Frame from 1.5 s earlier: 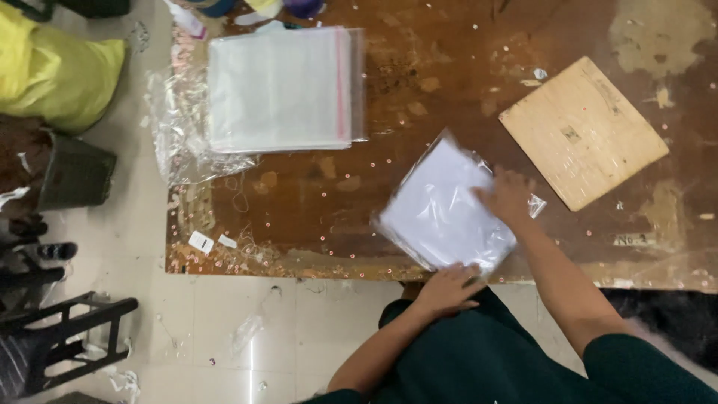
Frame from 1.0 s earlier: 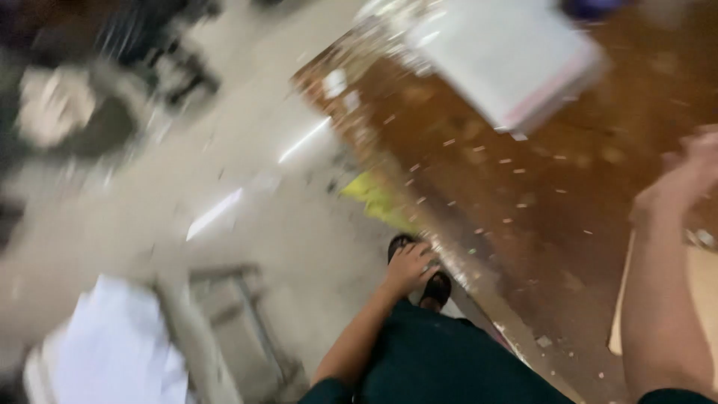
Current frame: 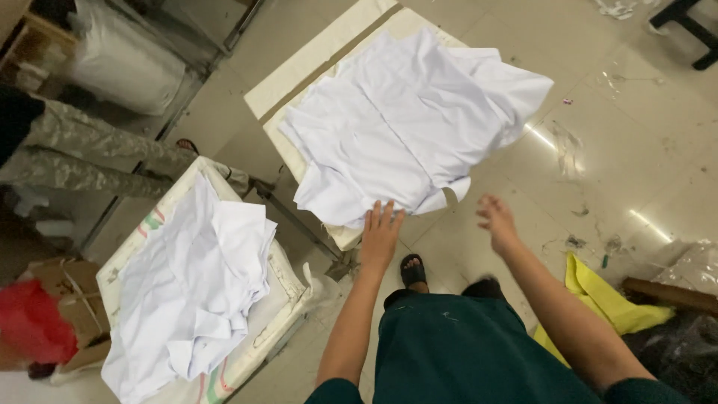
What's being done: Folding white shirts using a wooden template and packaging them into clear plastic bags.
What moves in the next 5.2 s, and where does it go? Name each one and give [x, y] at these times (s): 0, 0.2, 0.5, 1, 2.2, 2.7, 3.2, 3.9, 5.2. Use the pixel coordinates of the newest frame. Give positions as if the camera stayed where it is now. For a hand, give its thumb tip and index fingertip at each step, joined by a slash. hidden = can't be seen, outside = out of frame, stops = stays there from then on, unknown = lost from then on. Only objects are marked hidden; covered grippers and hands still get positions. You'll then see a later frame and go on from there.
white collared shirt: [409, 126] [409, 126] [410, 117] [423, 103] [695, 284] outside outside outside outside
left hand: [391, 233]/[401, 212] [394, 212]/[400, 204] [395, 211]/[397, 203] [399, 205]/[394, 200] [634, 221]/[643, 225] outside outside outside outside
right hand: [483, 203]/[485, 199] [500, 165]/[505, 161] [500, 145]/[501, 142] [535, 103]/[528, 101] unknown

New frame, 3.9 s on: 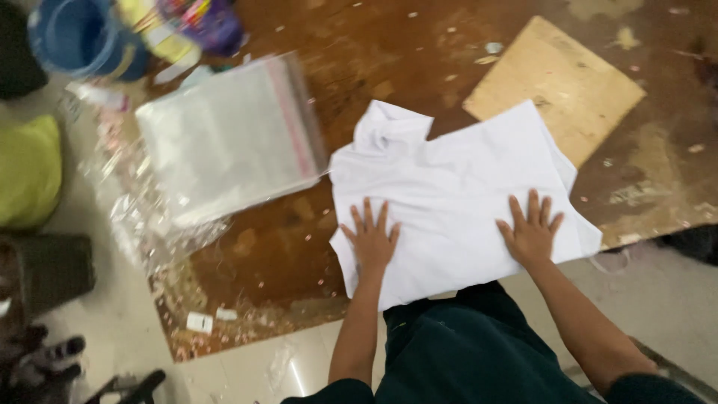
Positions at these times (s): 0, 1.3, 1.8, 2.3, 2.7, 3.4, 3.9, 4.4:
white collared shirt: [454, 208] [465, 170] [465, 175] [465, 175] [465, 175] [487, 204] [479, 167] [475, 167]
wooden folding board: [558, 84] outside [391, 223] [387, 211] [377, 199] stops
left hand: [397, 220]/[386, 200] [413, 250]/[396, 234] [342, 277]/[327, 263] [347, 266]/[327, 255] [345, 314]/[344, 315] [422, 336]/[415, 326] [384, 243]/[369, 239] [421, 266]/[418, 250]
right hand: [498, 219]/[511, 195] [632, 80]/[662, 57] [399, 180]/[400, 167] [463, 256]/[467, 233] [573, 257]/[583, 243] [592, 268]/[590, 259] [558, 234]/[574, 215] [604, 231]/[613, 224]

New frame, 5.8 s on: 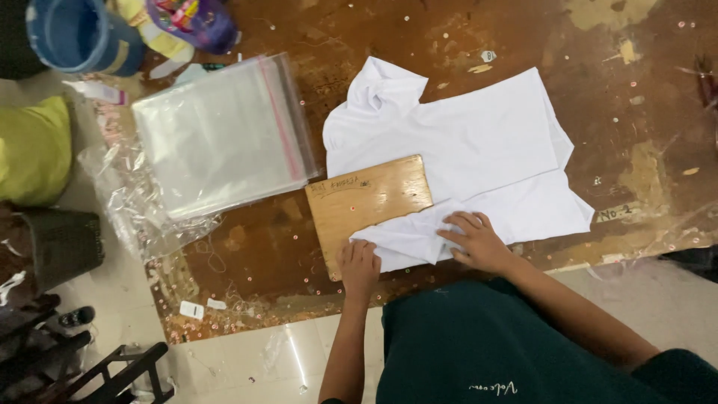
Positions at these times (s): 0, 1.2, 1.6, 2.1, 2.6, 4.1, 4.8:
white collared shirt: [458, 163] [457, 204] [458, 203] [456, 206] [460, 196] [400, 216] [415, 214]
wooden folding board: [365, 204] [365, 204] [365, 204] [365, 204] [365, 204] [335, 216] [480, 254]
left hand: [375, 255]/[377, 246] [354, 231]/[361, 228] [368, 221]/[358, 208] [395, 227]/[388, 211] [485, 225]/[482, 214] [354, 277]/[347, 280] [417, 302]/[411, 285]
right hand: [451, 249]/[440, 234] [547, 190]/[543, 184] [423, 187]/[431, 169] [440, 195]/[441, 176] [558, 153]/[558, 134] [375, 186]/[377, 170] [469, 193]/[455, 183]

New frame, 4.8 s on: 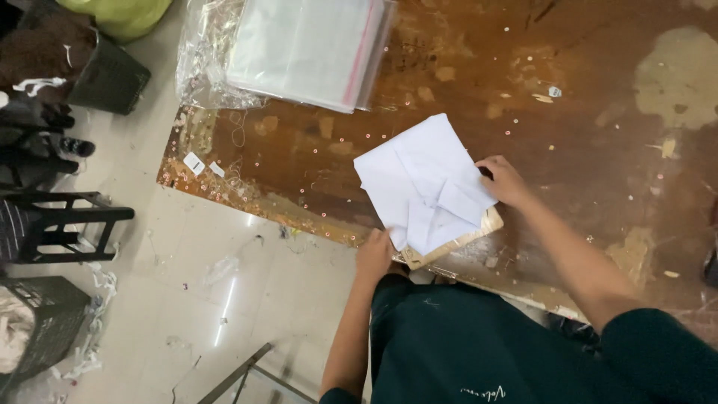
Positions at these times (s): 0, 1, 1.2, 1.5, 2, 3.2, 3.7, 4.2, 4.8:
white collared shirt: [424, 183] [418, 163] [418, 158] [419, 162] [429, 158] [437, 162] [431, 184] [454, 163] [453, 155]
wooden folding board: [460, 239] [456, 223] [455, 220] [453, 224] [463, 219] [581, 131] [577, 113] stops
left hand: [388, 241]/[391, 225] [364, 159]/[359, 162] [370, 154]/[365, 158] [367, 158]/[367, 159] [404, 154]/[407, 133] [426, 203]/[410, 187] [417, 214]/[398, 207] [458, 212]/[458, 193] [350, 71]/[343, 63]
right hand: [481, 175]/[475, 164] [440, 118]/[449, 114] [442, 116]/[450, 113] [442, 119]/[451, 116] [484, 217]/[483, 222] [554, 188]/[564, 182] [463, 183]/[471, 173] [445, 167]/[457, 171] [446, 148]/[462, 159]

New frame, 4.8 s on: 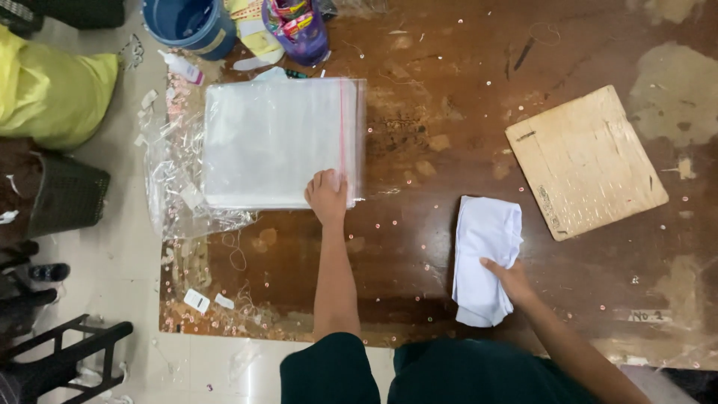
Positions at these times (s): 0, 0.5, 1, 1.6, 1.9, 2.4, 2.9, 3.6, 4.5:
white collared shirt: [487, 258] [490, 265] [584, 291] [583, 336] [554, 343] [490, 258] [496, 282] [491, 271] [465, 237]
clear plastic bag: [283, 144] [292, 149] [443, 267] [452, 263] [494, 275] [516, 279] [502, 280] [493, 271] [472, 241]
left hand: [345, 182]/[336, 176] [349, 184]/[348, 183] [476, 332]/[466, 320] [505, 291]/[512, 274] [523, 329]/[541, 323] outside/[631, 394] [538, 367]/[530, 338] [500, 319]/[473, 300] [469, 344]/[441, 307]
right hand: [480, 258]/[495, 255] [485, 265]/[496, 260] [583, 299]/[590, 296] [592, 359]/[591, 342] [563, 359]/[553, 343] [495, 297]/[502, 270] [507, 319]/[515, 285] [515, 300]/[529, 273] [528, 301]/[532, 277]

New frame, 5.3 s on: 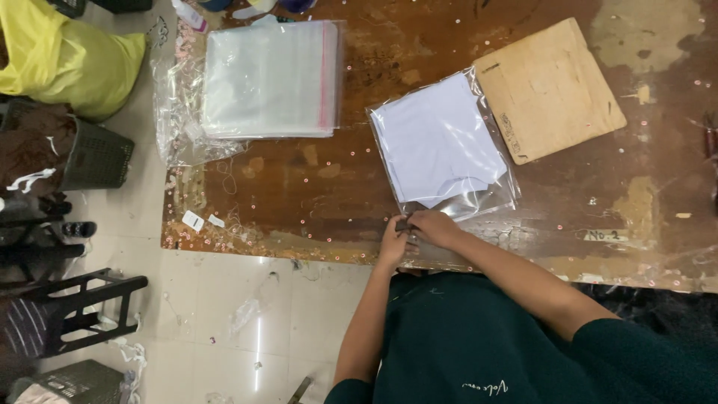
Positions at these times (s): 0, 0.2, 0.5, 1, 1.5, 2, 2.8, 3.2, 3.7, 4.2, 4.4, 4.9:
white collared shirt: [438, 143] [437, 144] [434, 142] [434, 139] [430, 150] [433, 161] [429, 229] hidden hidden hidden hidden hidden
clear plastic bag: [442, 148] [441, 150] [438, 151] [436, 151] [430, 147] [435, 160] [431, 225] hidden hidden hidden hidden hidden
left hand: [407, 232]/[407, 218] [402, 225]/[407, 220] [395, 212]/[400, 212] [376, 210]/[378, 196] [388, 213]/[383, 213] [395, 207]/[389, 191] [444, 271]/[452, 259] [412, 255]/[416, 249] [400, 271]/[400, 255] [386, 401]/[372, 390] outside outside
right hand: [416, 232]/[413, 227] [415, 236]/[414, 233] [445, 228]/[445, 231] [646, 234]/[677, 219] [489, 218]/[488, 196] [452, 204]/[448, 196] [438, 181]/[446, 173] [503, 76]/[510, 70] [399, 241]/[394, 233] [387, 335]/[382, 329] [389, 390]/[384, 382] outside

